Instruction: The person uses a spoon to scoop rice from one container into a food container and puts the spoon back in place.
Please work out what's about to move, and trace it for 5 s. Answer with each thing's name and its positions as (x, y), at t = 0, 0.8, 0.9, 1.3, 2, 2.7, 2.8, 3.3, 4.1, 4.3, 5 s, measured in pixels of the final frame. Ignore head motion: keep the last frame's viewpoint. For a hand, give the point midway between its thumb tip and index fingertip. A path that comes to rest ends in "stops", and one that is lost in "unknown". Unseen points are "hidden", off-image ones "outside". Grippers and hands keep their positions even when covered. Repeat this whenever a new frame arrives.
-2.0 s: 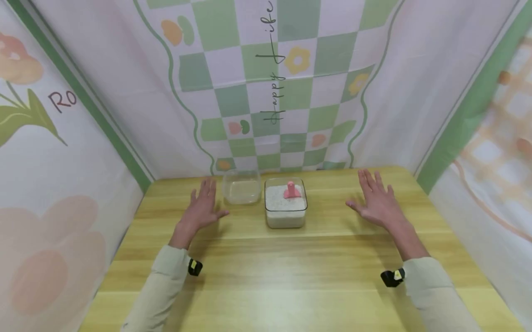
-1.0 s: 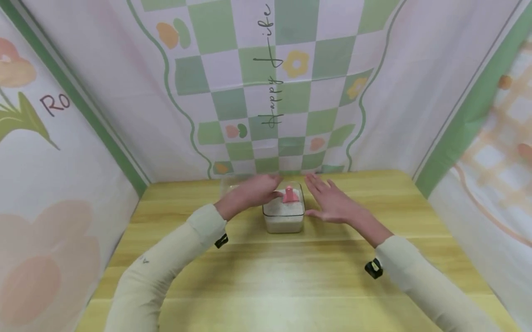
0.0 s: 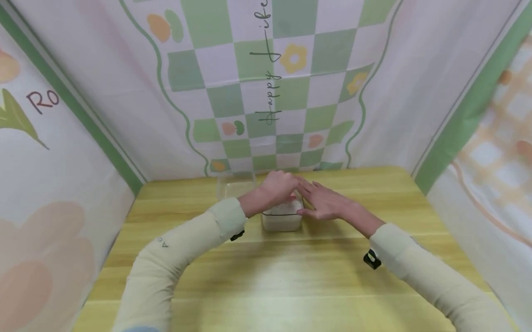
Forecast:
pink plastic scoop: (285, 196) (278, 196) (278, 195) (278, 193) (275, 199) (269, 203) (269, 202) (269, 198) (264, 192) (258, 192) (240, 188)
left hand: (307, 193) (273, 198) (272, 197) (273, 197) (275, 203) (266, 208) (265, 209) (264, 208) (259, 204) (254, 202) (239, 200)

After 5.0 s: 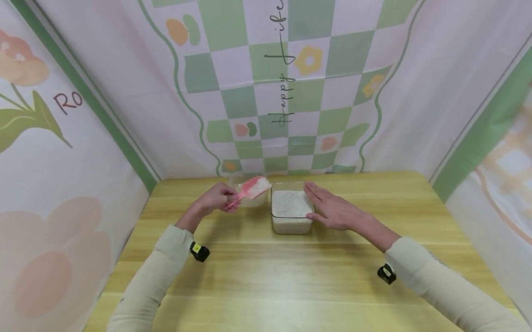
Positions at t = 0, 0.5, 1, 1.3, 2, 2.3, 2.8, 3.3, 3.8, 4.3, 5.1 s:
pink plastic scoop: (251, 189) (241, 189) (239, 187) (238, 185) (236, 185) (236, 185) (236, 183) (235, 181) (249, 178) (268, 181) (289, 194)
left hand: (250, 201) (240, 200) (238, 196) (238, 194) (235, 194) (233, 193) (233, 192) (231, 191) (245, 187) (258, 190) (294, 195)

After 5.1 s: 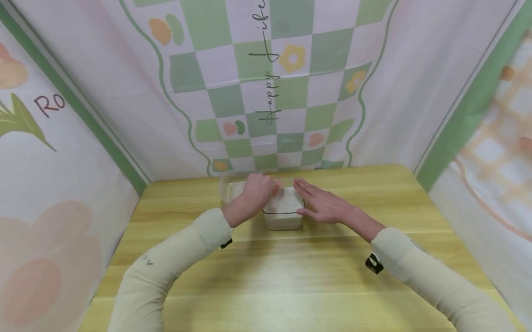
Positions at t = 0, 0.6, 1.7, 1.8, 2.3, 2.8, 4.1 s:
pink plastic scoop: (278, 191) (278, 197) (273, 194) (271, 194) (268, 190) (262, 185) (233, 184)
left hand: (283, 191) (278, 197) (266, 200) (266, 200) (264, 199) (257, 195) (232, 196)

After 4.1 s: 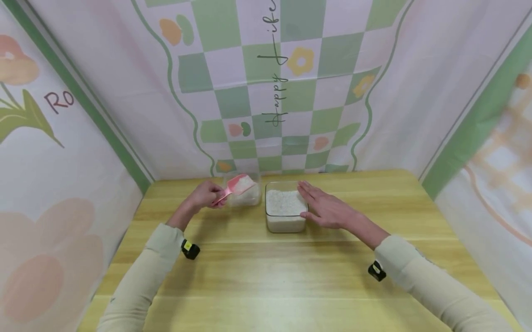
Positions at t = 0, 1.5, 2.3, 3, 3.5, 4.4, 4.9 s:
pink plastic scoop: (238, 185) (228, 189) (228, 185) (229, 183) (235, 180) (259, 181) (268, 185)
left hand: (236, 197) (229, 199) (224, 199) (224, 197) (231, 194) (252, 192) (260, 193)

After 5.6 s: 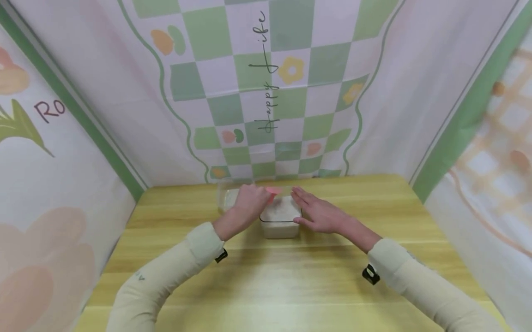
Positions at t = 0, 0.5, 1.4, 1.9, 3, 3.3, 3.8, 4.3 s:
pink plastic scoop: (272, 193) (277, 204) (277, 206) (274, 207) (271, 206) (271, 205) (265, 200) (256, 198)
left hand: (278, 196) (280, 207) (282, 207) (275, 209) (266, 211) (265, 210) (260, 208) (252, 207)

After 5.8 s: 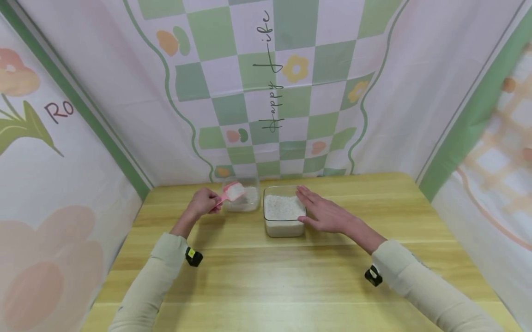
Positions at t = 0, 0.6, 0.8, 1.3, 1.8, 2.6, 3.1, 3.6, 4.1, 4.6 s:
pink plastic scoop: (232, 193) (230, 192) (229, 191) (229, 191) (230, 189) (230, 189) (232, 187) (242, 183) (264, 186) (276, 193)
left hand: (232, 202) (230, 200) (231, 200) (230, 200) (230, 199) (227, 200) (229, 198) (238, 193) (258, 194) (270, 196)

